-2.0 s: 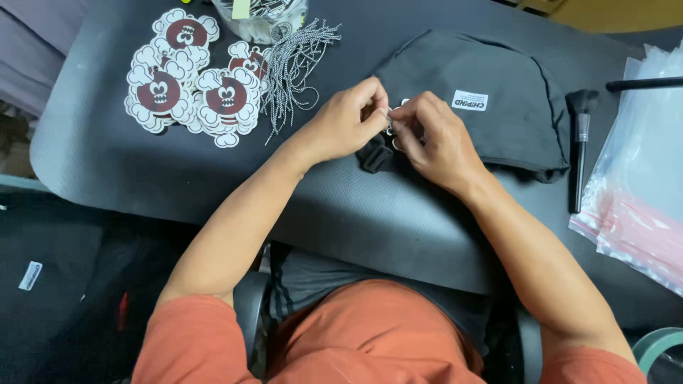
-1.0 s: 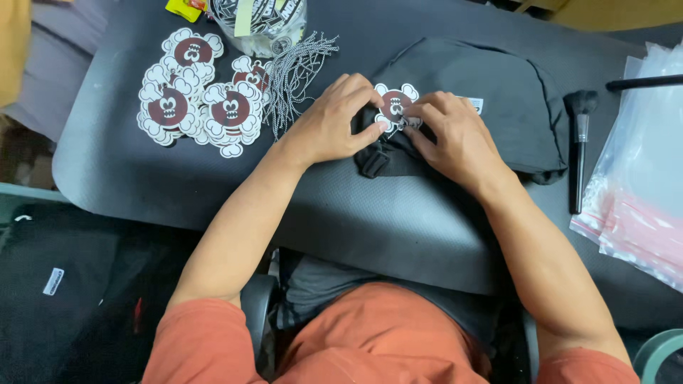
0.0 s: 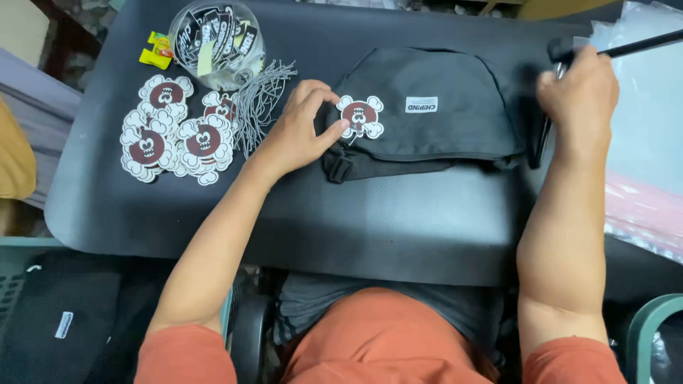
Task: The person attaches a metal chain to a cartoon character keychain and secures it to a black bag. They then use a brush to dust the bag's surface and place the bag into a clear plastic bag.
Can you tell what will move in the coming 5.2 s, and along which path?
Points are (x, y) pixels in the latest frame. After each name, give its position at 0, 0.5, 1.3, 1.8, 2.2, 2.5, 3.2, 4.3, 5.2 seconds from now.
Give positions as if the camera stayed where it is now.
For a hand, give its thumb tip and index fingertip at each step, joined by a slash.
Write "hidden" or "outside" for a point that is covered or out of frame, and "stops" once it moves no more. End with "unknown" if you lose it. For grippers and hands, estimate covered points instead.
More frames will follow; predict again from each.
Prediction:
black dusting brush: (552, 98) (429, 102) (489, 52) (494, 54) (467, 79) (462, 70) (526, 71) (421, 87) (467, 88)
left hand: (344, 124)/(337, 104) (396, 103)/(388, 96) (366, 106)/(357, 86) (353, 101)/(358, 84) (357, 98)/(361, 83) (357, 98)/(360, 83) (367, 118)/(365, 98) (350, 99)/(348, 82) (357, 101)/(350, 82)
right hand: (553, 74)/(574, 59) (408, 106)/(410, 91) (486, 45)/(488, 45) (506, 40)/(507, 45) (488, 54)/(479, 66) (482, 54)/(475, 60) (552, 37)/(557, 59) (431, 81)/(427, 80) (486, 55)/(477, 76)

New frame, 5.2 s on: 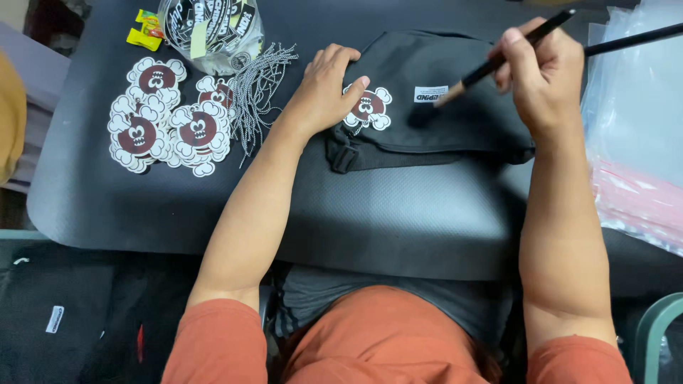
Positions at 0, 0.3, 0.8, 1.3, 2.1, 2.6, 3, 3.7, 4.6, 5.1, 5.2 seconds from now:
black fabric bag: (431, 101) (431, 101) (431, 101) (432, 101) (442, 75) (459, 49) (492, 40) (513, 27) (427, 91) stops
cartoon skull tag: (367, 107) (367, 107) (367, 107) (367, 107) (370, 83) (381, 52) (404, 49) (410, 49) hidden hidden hidden
black dusting brush: (491, 66) (538, 40) (521, 69) (542, 99) (565, 79) (546, 78) (562, 63) (574, 61) (524, 42) (515, 49) (496, 57)
left hand: (365, 81)/(358, 60) (364, 82)/(358, 60) (365, 82)/(357, 61) (365, 83)/(359, 62) (379, 82)/(367, 62) (393, 133)/(387, 73) (414, 138)/(407, 61) (392, 71)/(396, 60) (384, 98)/(387, 96) (385, 95)/(381, 100) (385, 94)/(387, 93)
right hand: (512, 29)/(499, 54) (562, 7)/(555, 35) (545, 26)/(527, 56) (521, 61)/(545, 84) (546, 47)/(552, 45) (562, 18)/(576, 35) outside/(601, 4) outside (505, 31)/(502, 50) (498, 35)/(498, 35) (493, 33)/(475, 49)

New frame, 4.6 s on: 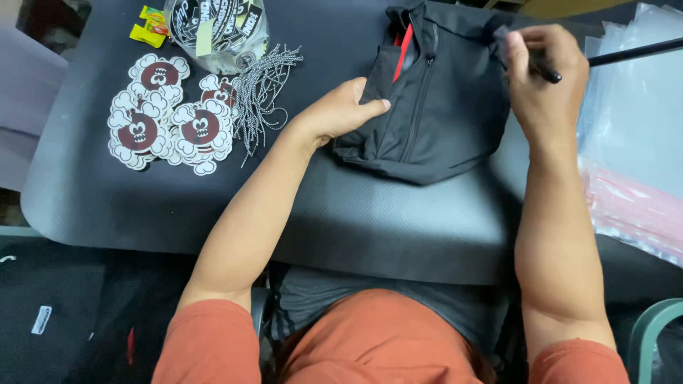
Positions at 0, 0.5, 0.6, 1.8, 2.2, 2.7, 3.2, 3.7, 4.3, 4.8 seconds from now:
black fabric bag: (429, 96) (431, 95) (430, 96) (426, 95) (427, 96) (426, 96) (433, 94) (429, 88) (428, 86) (473, 50)
black dusting brush: (525, 51) (515, 58) (497, 64) (490, 79) (478, 89) (458, 124) (529, 45) (554, 74) hidden hidden
left hand: (387, 102)/(389, 100) (388, 99)/(384, 104) (388, 98)/(390, 97) (388, 95)/(382, 104) (390, 89)/(391, 97) (391, 82)/(384, 101) (391, 115)/(392, 89) (386, 102)/(385, 70) (388, 101)/(381, 59) (394, 90)/(401, 51)
right hand: (507, 39)/(504, 58) (500, 43)/(500, 43) (495, 41)/(476, 57) (475, 64)/(463, 79) (462, 73)/(452, 89) (447, 116)/(432, 131) (519, 34)/(514, 31) (494, 110)/(536, 75) (529, 48)/(542, 43) (551, 57)/(576, 9)

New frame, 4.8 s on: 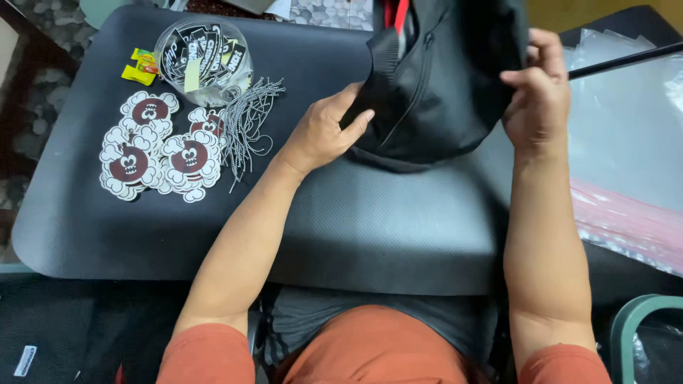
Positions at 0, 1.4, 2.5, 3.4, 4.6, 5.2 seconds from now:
black fabric bag: (440, 77) (395, 182) (392, 183) (393, 178) (401, 179) (406, 188)
cartoon skull tag: hidden (374, 124) (383, 99) (380, 103) (388, 102) (392, 114)
left hand: (370, 116)/(374, 81) (342, 114)/(331, 100) (342, 112)/(337, 96) (345, 120)/(349, 131) (378, 138)/(351, 138) (381, 141)/(364, 84)
right hand: (507, 81)/(524, 40) (389, 123)/(389, 86) (373, 137)/(367, 132) (433, 89)/(437, 74) (435, 106)/(435, 99) (388, 123)/(414, 79)

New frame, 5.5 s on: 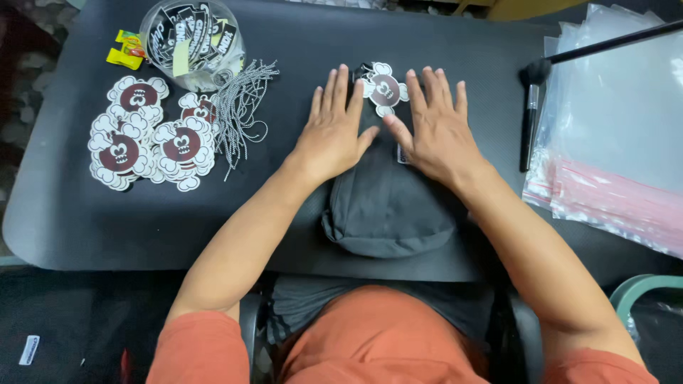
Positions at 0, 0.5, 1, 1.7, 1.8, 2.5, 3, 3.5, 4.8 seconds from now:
clear plastic zip bag: hidden hidden (676, 120) (674, 110) (676, 109) (651, 105) (464, 158) (404, 79) (408, 65)
left hand: (376, 131)/(360, 85) (385, 159)/(373, 118) (386, 212)/(380, 160) (389, 261)/(405, 218) (389, 260)/(404, 218) (400, 260)/(420, 255) (409, 185)/(407, 160) (362, 99)/(321, 66) (367, 89)/(372, 89)
right hand: (384, 119)/(411, 76) (454, 138)/(455, 121) (604, 175)/(593, 155) (640, 155)/(642, 156) (637, 155)/(643, 156) (640, 121)/(636, 132) (400, 244)/(382, 225) (444, 147)/(446, 145) (441, 102)/(453, 81)

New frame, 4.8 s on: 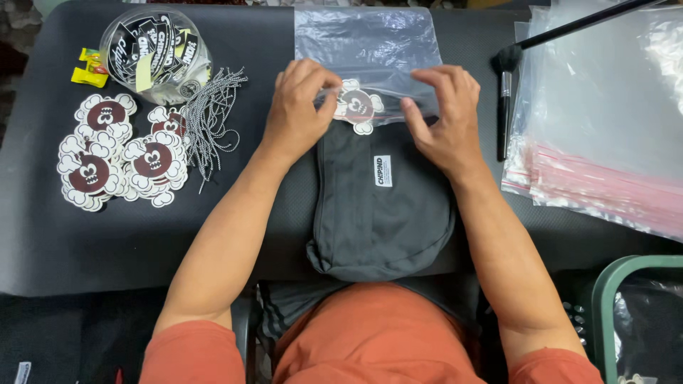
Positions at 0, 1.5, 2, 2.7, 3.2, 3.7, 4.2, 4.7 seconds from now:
black fabric bag: (382, 186) (380, 164) (372, 160) (371, 162) (364, 168) (368, 162) (356, 158) (341, 147)
cartoon skull tag: (356, 107) (366, 93) (358, 90) (359, 92) (351, 98) (352, 98) (339, 97) (322, 89)
clear plastic zip bag: (368, 64) (351, 45) (350, 45) (347, 45) (349, 44) (350, 48) stops
left hand: (331, 91)/(336, 91) (321, 81)/(323, 75) (325, 87)/(338, 78) (306, 89)/(310, 79) (302, 99)/(304, 71) (303, 105)/(309, 66) (297, 103)/(310, 85) (294, 98)/(308, 87)
right hand: (405, 99)/(415, 77) (439, 99)/(439, 93) (445, 102)/(437, 81) (441, 103)/(439, 85) (439, 109)/(434, 88) (440, 102)/(447, 88) (415, 118)/(444, 118) (385, 149)/(406, 133)

